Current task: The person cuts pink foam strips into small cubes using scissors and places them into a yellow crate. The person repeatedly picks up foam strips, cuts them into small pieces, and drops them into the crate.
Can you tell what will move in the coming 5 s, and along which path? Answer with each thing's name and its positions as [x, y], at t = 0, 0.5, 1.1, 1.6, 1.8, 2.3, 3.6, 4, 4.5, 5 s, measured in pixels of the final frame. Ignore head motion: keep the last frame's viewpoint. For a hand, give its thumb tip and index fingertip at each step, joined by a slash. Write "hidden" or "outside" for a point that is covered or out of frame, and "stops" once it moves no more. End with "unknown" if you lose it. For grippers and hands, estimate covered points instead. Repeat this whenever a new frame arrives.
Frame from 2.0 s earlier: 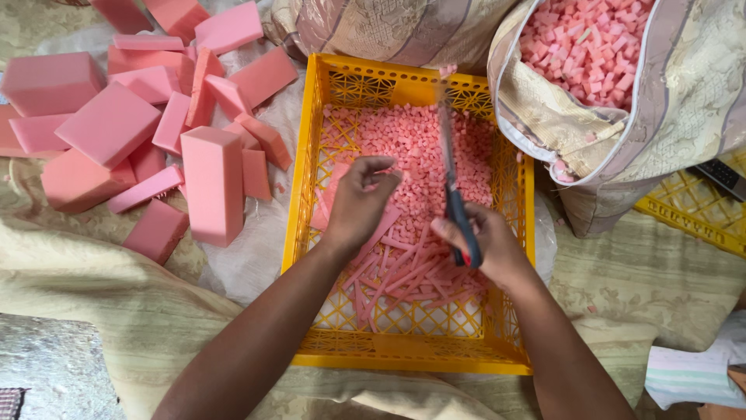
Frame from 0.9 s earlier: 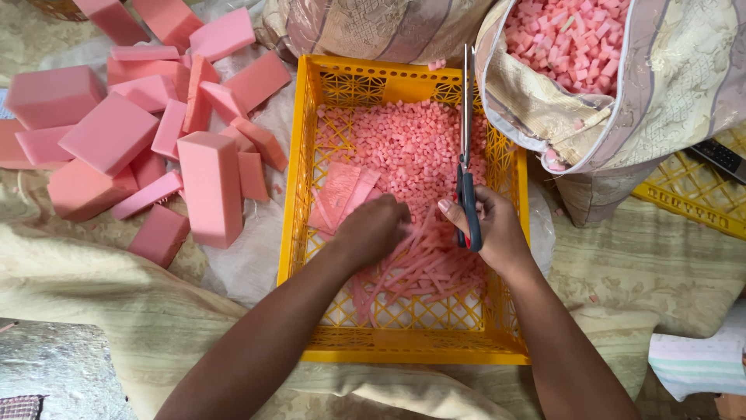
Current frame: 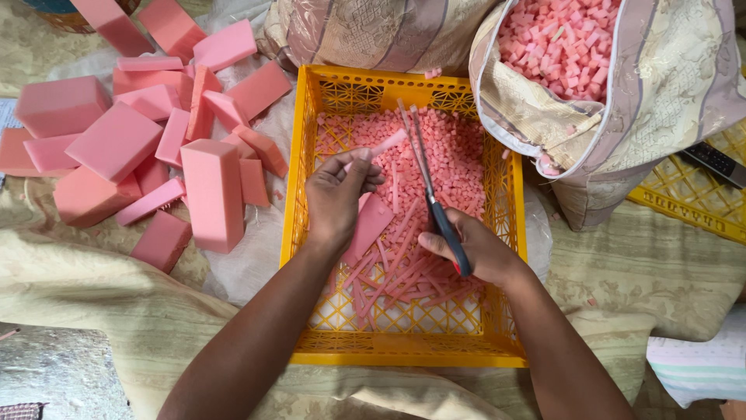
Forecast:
scissors with dark handles: [429, 194] [430, 192] [419, 201] stops
thin pink foam strip: [378, 149] [390, 155] [375, 169] [370, 169] [376, 171] [374, 168] [373, 172] [375, 164] [375, 166] [380, 169]
left hand: [363, 156]/[370, 156] [389, 172]/[388, 154] [377, 166]/[381, 166] [373, 166]/[379, 165] [382, 170]/[387, 168] [379, 167]/[384, 164] [385, 169]/[390, 165] [375, 165]/[378, 158] [372, 166]/[377, 160] [383, 170]/[387, 162]
right hand: [422, 238]/[438, 241] [422, 235]/[440, 240] [411, 246]/[426, 246] [413, 251]/[425, 249] [411, 249]/[427, 248] [413, 252]/[422, 243] [415, 254]/[424, 246] [416, 247]/[435, 249] stops

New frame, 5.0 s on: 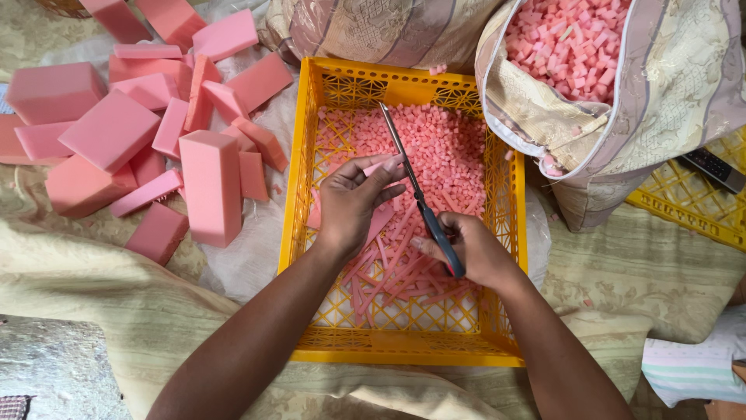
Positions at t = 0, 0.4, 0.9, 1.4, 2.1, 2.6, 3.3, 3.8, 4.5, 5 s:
thin pink foam strip: [384, 165] [388, 168] [384, 165] [387, 160] [385, 161] [391, 163] [392, 165] [394, 166] [398, 167] [401, 164]
right hand: [419, 246]/[434, 247] [413, 251]/[420, 234] [414, 250]/[426, 245] [417, 246]/[429, 244] [417, 245]/[433, 246] [417, 247]/[427, 243] [419, 246]/[433, 245] [415, 248]/[429, 244] stops

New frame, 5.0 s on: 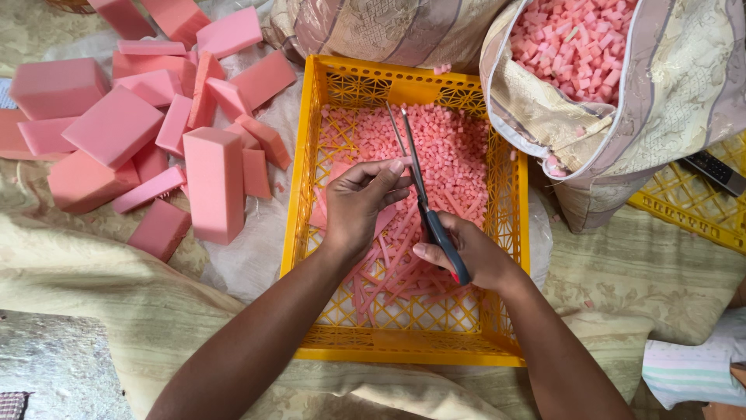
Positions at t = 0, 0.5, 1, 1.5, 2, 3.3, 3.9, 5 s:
scissors with dark handles: [422, 199] [421, 195] [419, 199] [453, 177] [464, 176] [439, 188] stops
thin pink foam strip: hidden hidden hidden hidden hidden [350, 170] [390, 190] [393, 153]
left hand: [392, 169]/[398, 165] [390, 168]/[396, 166] [396, 170]/[399, 170] [406, 186]/[391, 162] [411, 239]/[408, 199] [340, 150]/[324, 132] [389, 196]/[393, 184] [391, 150]/[392, 149]
right hand: [417, 250]/[426, 244] [418, 244]/[430, 244] [415, 250]/[427, 244] [437, 219]/[451, 229] [448, 223]/[461, 224] [427, 237]/[443, 234] [430, 240]/[449, 238] [424, 238]/[436, 236]

